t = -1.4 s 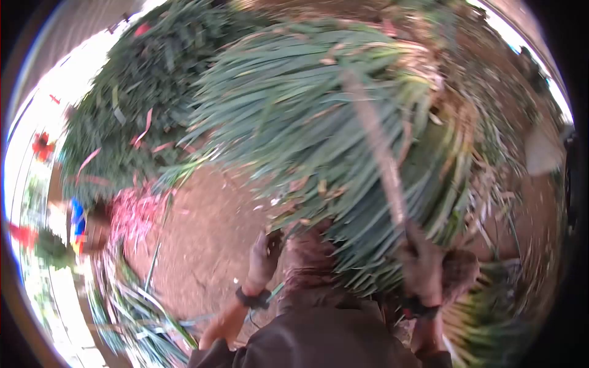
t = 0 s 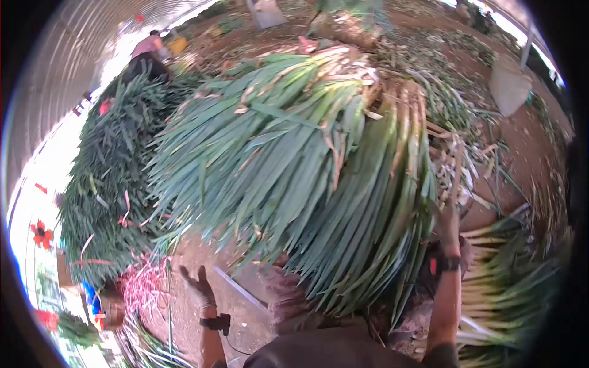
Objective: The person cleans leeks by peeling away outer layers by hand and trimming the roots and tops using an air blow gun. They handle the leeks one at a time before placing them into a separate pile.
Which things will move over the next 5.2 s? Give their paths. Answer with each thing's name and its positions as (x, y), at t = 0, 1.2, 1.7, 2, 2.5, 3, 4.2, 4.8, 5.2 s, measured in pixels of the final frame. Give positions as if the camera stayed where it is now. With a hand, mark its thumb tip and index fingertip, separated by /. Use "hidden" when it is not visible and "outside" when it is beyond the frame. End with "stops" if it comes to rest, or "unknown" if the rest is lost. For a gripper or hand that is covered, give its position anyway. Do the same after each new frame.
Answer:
long rusty knife: (456, 179) (453, 196) stops
air blow gun with hose: hidden hidden hidden hidden hidden (507, 300) (413, 201) (418, 208) (421, 212)
left hand: (203, 270)/(183, 268) (335, 207)/(349, 192) (418, 233)/(425, 212) (406, 218)/(420, 200) (399, 220)/(416, 200) (406, 227)/(418, 209) (423, 213)/(420, 216) (426, 226)/(420, 230) (427, 230)/(423, 231)
right hand: (433, 203)/(445, 193) (396, 224)/(398, 221) (380, 249)/(390, 244) (364, 296)/(366, 287) (390, 291)/(388, 286) (499, 329)/(504, 312) (530, 273)/(532, 259) (503, 224)/(502, 225) (501, 252)/(497, 256)

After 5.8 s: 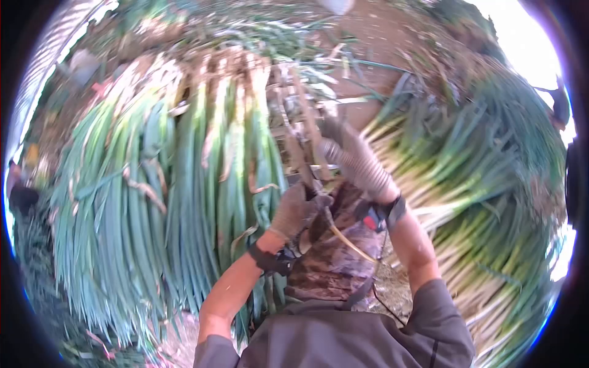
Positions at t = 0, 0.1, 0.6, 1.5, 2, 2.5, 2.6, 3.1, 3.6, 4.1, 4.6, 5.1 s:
air blow gun with hose: (299, 164) (290, 169) (298, 190) (316, 186) (316, 207) (309, 199) (306, 195) (301, 176) (299, 145) (297, 125) (291, 114) (288, 157)
leek: hidden hidden hidden (298, 157) (287, 160) (285, 163) (284, 162) (284, 161) (285, 155) (284, 149) (284, 148) (299, 115)
left hand: (325, 199)/(319, 191) (317, 202)/(311, 192) (301, 212)/(294, 206) (293, 208)/(287, 178) (292, 194)/(276, 178) (290, 192)/(276, 179) (289, 190)/(275, 177) (290, 189)/(276, 175) (291, 191)/(276, 178) (291, 185)/(283, 175) (289, 182)/(284, 172) (264, 158)/(264, 152)
right hand: (321, 147)/(324, 123) (289, 188)/(297, 158) (303, 216)/(303, 190) (318, 210)/(321, 185) (321, 234)/(327, 211) (313, 220)/(317, 202) (312, 214)/(316, 198) (304, 194)/(312, 182) (301, 159)/(310, 153) (299, 136)/(306, 134) (294, 124)/(302, 124) (298, 174)/(297, 155)

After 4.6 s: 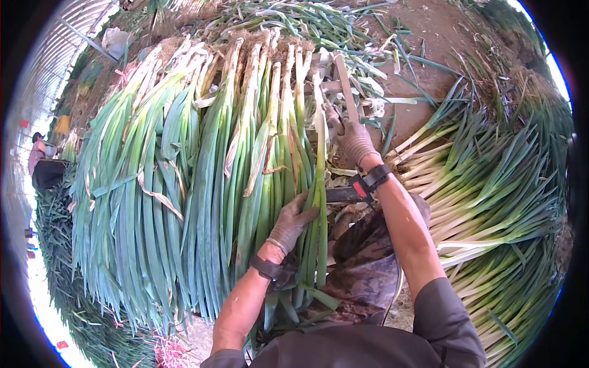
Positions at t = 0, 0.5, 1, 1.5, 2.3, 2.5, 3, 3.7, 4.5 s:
air blow gun with hose: (333, 120) (323, 177) (311, 159) (306, 109) (316, 134) (320, 152) (313, 100) (342, 147) (340, 197)
leek: (319, 170) (341, 130) (341, 130) (341, 130) (341, 130) (341, 130) (341, 130) hidden hidden
leek: hidden (291, 148) (290, 132) (290, 123) (297, 127) (298, 127) (301, 127) (333, 156) (338, 164)
left hand: (319, 209)/(316, 192) (294, 174)/(295, 166) (291, 149)/(287, 139) (291, 134)/(286, 128) (306, 140)/(286, 132) (308, 141)/(287, 135) (313, 152)/(291, 142) (350, 192)/(333, 181) (317, 189)/(314, 179)
right hand: (335, 133)/(344, 133) (331, 199)/(333, 175) (317, 181)/(323, 167) (308, 124)/(314, 120) (322, 149)/(327, 140) (327, 173)/(333, 155) (315, 117)/(322, 110) (346, 173)/(351, 156) (347, 220)/(355, 203)

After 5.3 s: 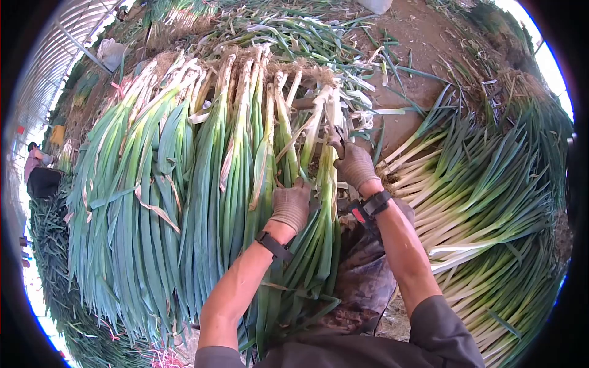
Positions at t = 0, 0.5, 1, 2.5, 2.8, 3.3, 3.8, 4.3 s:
air blow gun with hose: (335, 141) (344, 139) (325, 208) (295, 121) (304, 134) (308, 129) (323, 151) (300, 216)
leek: (291, 161) (289, 160) (291, 159) (290, 146) (295, 154) (298, 162) (330, 186) (327, 185)
left hand: (314, 203)/(304, 189) (303, 188)/(291, 178) (300, 187)/(284, 177) (305, 171)/(290, 170) (306, 177)/(294, 176) (313, 191)/(300, 188) (335, 220)/(324, 211) (271, 193)/(263, 182)
right hand: (337, 159)/(345, 151) (341, 151)/(348, 147) (337, 228)/(339, 208) (299, 134)/(307, 129) (309, 151)/(315, 142) (309, 146)/(318, 140) (322, 172)/(328, 159) (311, 238)/(313, 215)

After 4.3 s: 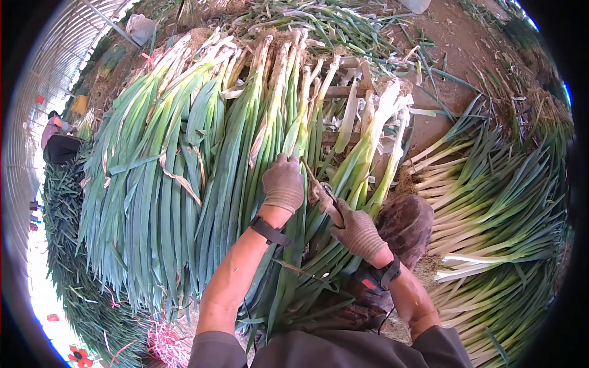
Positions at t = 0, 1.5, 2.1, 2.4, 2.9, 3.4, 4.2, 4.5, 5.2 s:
air blow gun with hose: (327, 202) (330, 106) (369, 160) (345, 158) (331, 160) (328, 143) (334, 107) (335, 91) (346, 86)
leek: (294, 147) (311, 133) (333, 153) (356, 158) (350, 141) (350, 141) (350, 141) hidden hidden
leek: hidden hidden hidden (310, 125) (305, 123) (308, 117) (311, 105) (313, 106) (333, 116)
left hand: (299, 176)/(293, 164) (314, 152)/(311, 143) (346, 173)/(341, 165) (359, 210)/(350, 195) (304, 147)/(305, 142) (313, 139)/(310, 136) (315, 123)/(312, 125) (318, 125)/(311, 126) (330, 138)/(326, 140)
right hand: (335, 226)/(340, 203) (331, 122)/(338, 118) (363, 183)/(369, 167) (349, 180)/(357, 164) (335, 180)/(343, 171) (332, 159)/(339, 154) (334, 120)/(343, 118) (335, 104)/(342, 99) (344, 103)/(346, 93)

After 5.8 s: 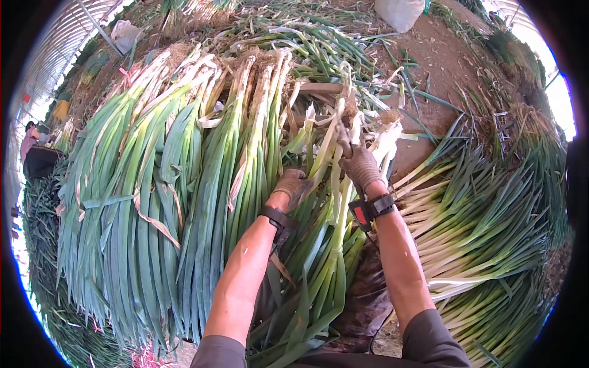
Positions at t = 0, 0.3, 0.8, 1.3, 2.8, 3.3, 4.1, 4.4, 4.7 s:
air blow gun with hose: (344, 141) (344, 153) (308, 178) (341, 177) (318, 233) (312, 230) (286, 233) (283, 226) (275, 212)
thin leek: hidden (285, 119) (282, 124) (289, 119) outside (123, 367) hidden hidden hidden
left hand: (312, 183)/(309, 185) (313, 185)/(310, 189) (280, 159)/(273, 149) (285, 154)/(278, 143) outside outside (187, 314)/(190, 302) (242, 181)/(244, 177) (248, 168)/(243, 163)
right hand: (343, 160)/(351, 157) (342, 172)/(345, 158) (312, 203)/(320, 189) (336, 205)/(339, 187) (314, 251)/(313, 239) (308, 254)/(316, 242) (286, 259)/(293, 235) (287, 251)/(294, 228) (280, 235)/(287, 216)

